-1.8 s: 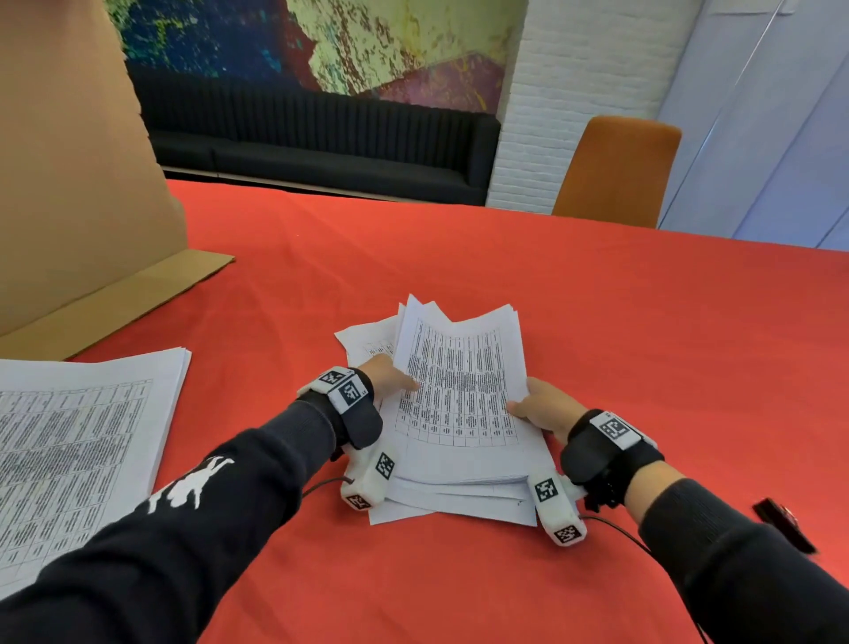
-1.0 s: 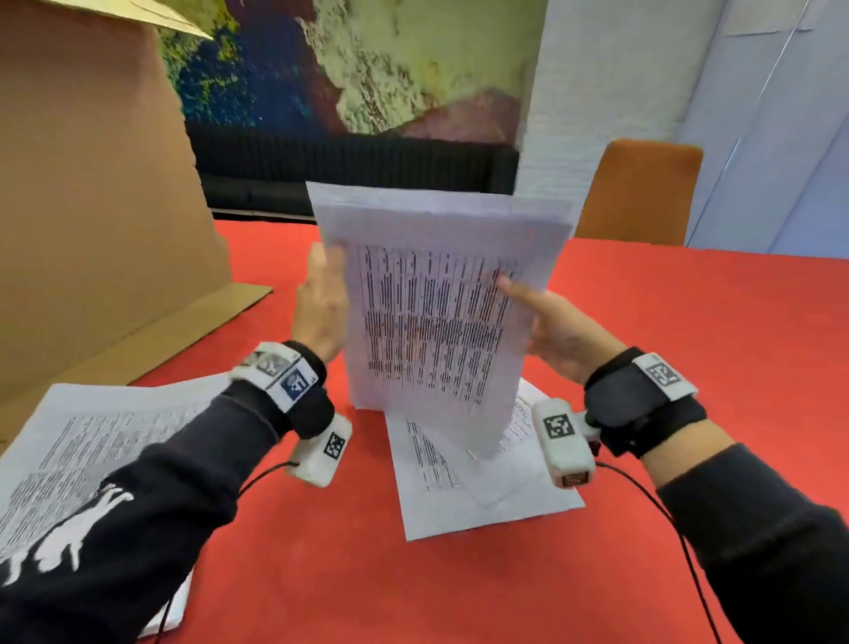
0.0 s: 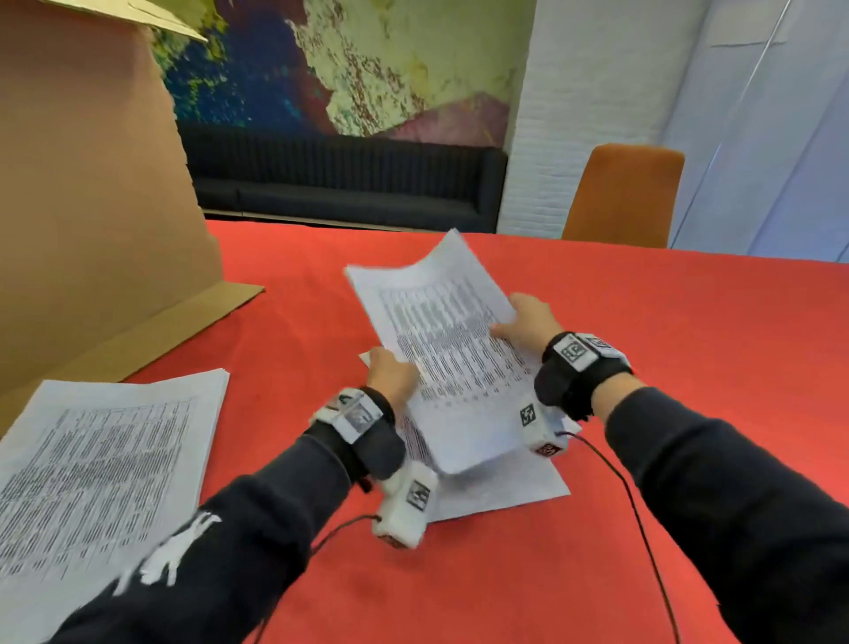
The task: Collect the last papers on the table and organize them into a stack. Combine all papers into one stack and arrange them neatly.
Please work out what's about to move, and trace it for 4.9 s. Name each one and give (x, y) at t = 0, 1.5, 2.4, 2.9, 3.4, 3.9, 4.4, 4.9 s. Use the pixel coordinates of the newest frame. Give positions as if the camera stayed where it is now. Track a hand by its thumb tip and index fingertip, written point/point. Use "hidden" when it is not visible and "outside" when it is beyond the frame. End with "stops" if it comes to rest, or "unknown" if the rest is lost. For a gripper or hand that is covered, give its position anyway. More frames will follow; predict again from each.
stack of printed papers: (444, 348) (447, 408) (330, 307) (102, 487) (100, 483) (340, 249) (452, 330) (463, 331)
left hand: (410, 373)/(401, 358) (389, 394)/(388, 393) (245, 323)/(247, 299) (6, 472)/(1, 479) (42, 438)/(28, 430) (239, 251)/(228, 212) (373, 231)/(352, 197) (368, 248)/(383, 226)
right hand: (490, 325)/(503, 311) (484, 439)/(509, 430) (350, 328)/(378, 312) (154, 483)/(190, 467) (160, 494)/(195, 498) (389, 228)/(395, 204) (506, 288)/(501, 267) (517, 289)/(507, 271)

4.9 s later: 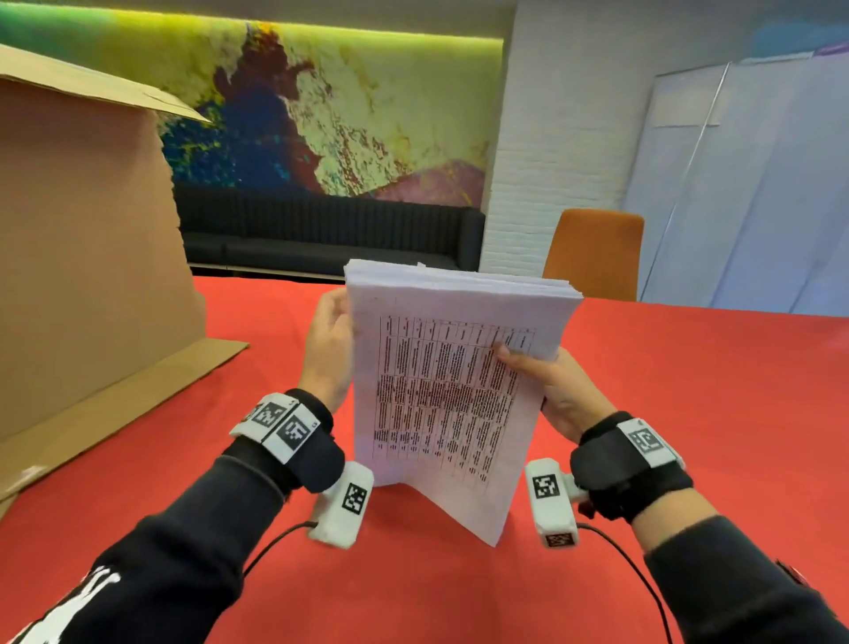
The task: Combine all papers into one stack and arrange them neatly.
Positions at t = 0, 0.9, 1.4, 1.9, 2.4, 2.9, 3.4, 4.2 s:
stack of printed papers: (447, 392) (436, 389) (452, 383) (429, 521) (419, 523) (420, 532) (418, 508) (455, 373)
black binder clip: (792, 574) hidden hidden hidden (568, 512) (534, 508) (538, 493) (538, 493)
left hand: (356, 313)/(370, 292) (362, 334)/(374, 331) (382, 334)/(394, 323) (373, 452)/(381, 430) (361, 471)/(366, 456) (361, 458)/(365, 462) (365, 416)/(371, 409) (339, 400)/(342, 369)
right hand: (497, 351)/(487, 333) (476, 362)/(474, 337) (491, 369)/(491, 351) (685, 504)/(686, 494) (575, 502)/(563, 493) (504, 498)/(518, 480) (466, 408)/(494, 417) (539, 390)/(534, 365)

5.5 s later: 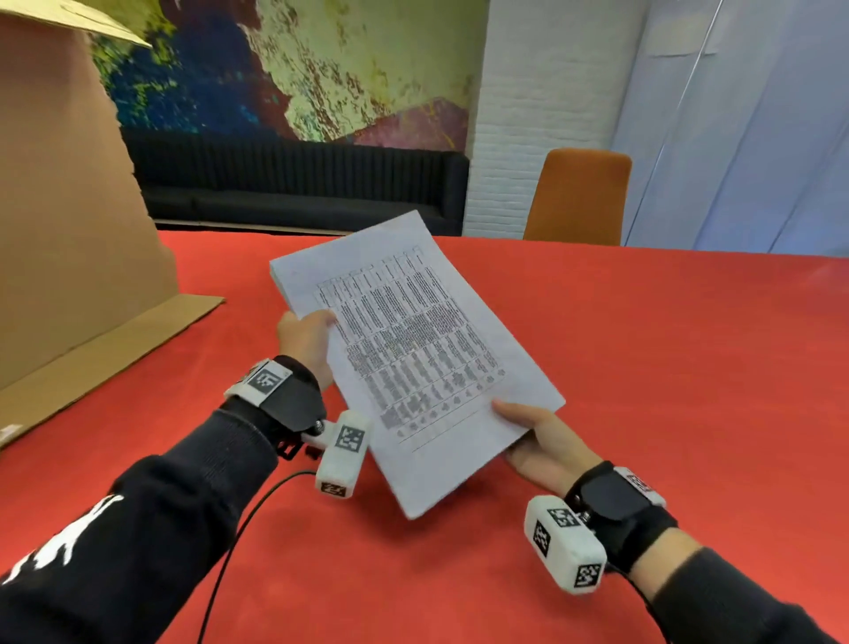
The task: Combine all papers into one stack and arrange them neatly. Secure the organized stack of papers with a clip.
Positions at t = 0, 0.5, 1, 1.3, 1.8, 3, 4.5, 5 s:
stack of printed papers: (411, 352) (422, 423) (407, 436) (403, 447) (402, 456) (407, 440) (419, 401) (413, 464)
black binder clip: (517, 428) (517, 428) (517, 428) (515, 437) (517, 416) (465, 323) (418, 272) (413, 377)
left hand: (333, 316)/(324, 309) (365, 351)/(369, 332) (371, 357)/(367, 339) (355, 372)/(360, 354) (358, 382)/(361, 369) (378, 352)/(383, 325) (371, 317)/(376, 306) (359, 436)/(346, 424)
right hand: (492, 409)/(479, 389) (468, 359)/(467, 333) (499, 362)/(499, 370) (501, 416)/(506, 420) (519, 373)/(525, 394) (470, 340)/(483, 318) (477, 336)/(464, 344) (452, 431)/(483, 443)

